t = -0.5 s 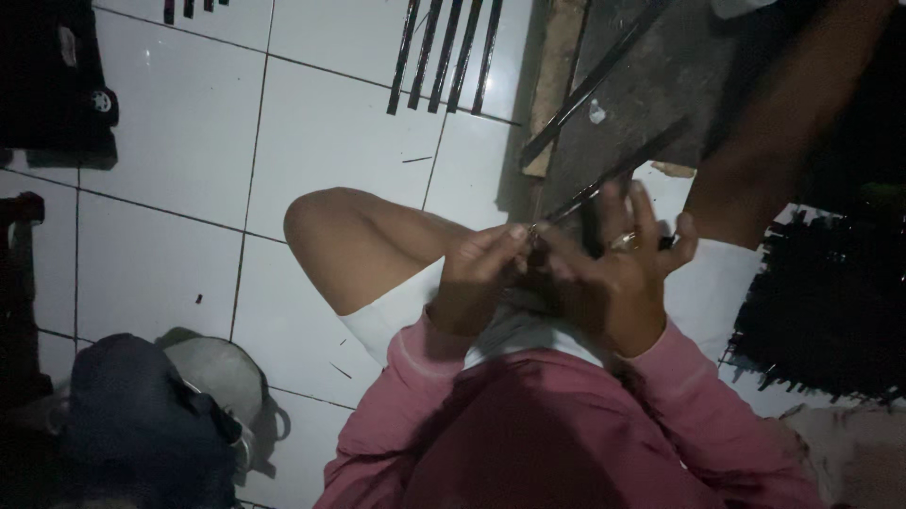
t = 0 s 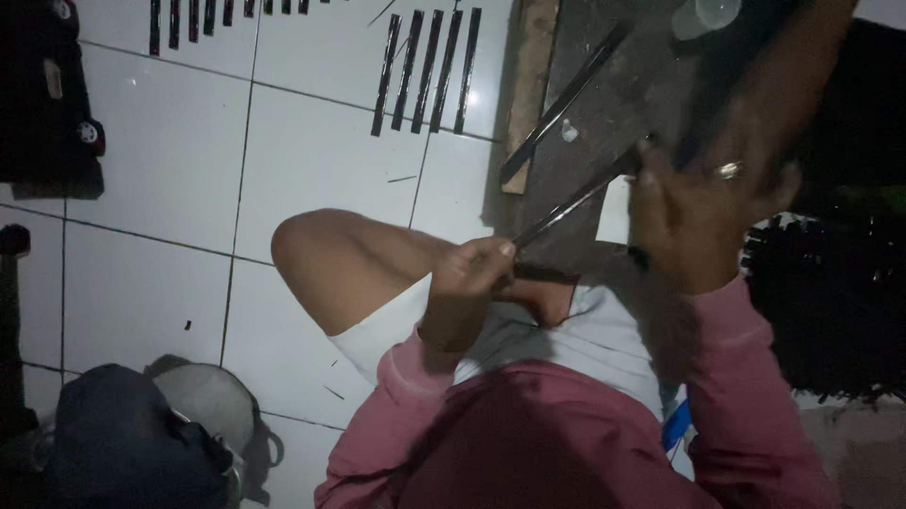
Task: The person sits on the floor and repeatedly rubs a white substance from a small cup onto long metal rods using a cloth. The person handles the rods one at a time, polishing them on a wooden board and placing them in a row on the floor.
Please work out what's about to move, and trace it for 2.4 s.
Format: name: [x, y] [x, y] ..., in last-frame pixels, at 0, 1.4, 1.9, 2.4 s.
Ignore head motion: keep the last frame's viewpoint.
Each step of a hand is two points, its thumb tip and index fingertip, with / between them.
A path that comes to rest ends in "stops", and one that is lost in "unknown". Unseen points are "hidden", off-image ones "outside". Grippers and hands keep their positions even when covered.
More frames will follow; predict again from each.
long dark metal rod: [582, 194] [356, 76] [359, 69] [359, 69]
left hand: [508, 248]/[519, 258] [358, 143]/[360, 144] [502, 184]/[492, 164] [516, 178]/[515, 172]
right hand: [646, 181]/[641, 147] [727, 177]/[731, 156] [736, 36]/[727, 6] [722, 28]/[723, 10]

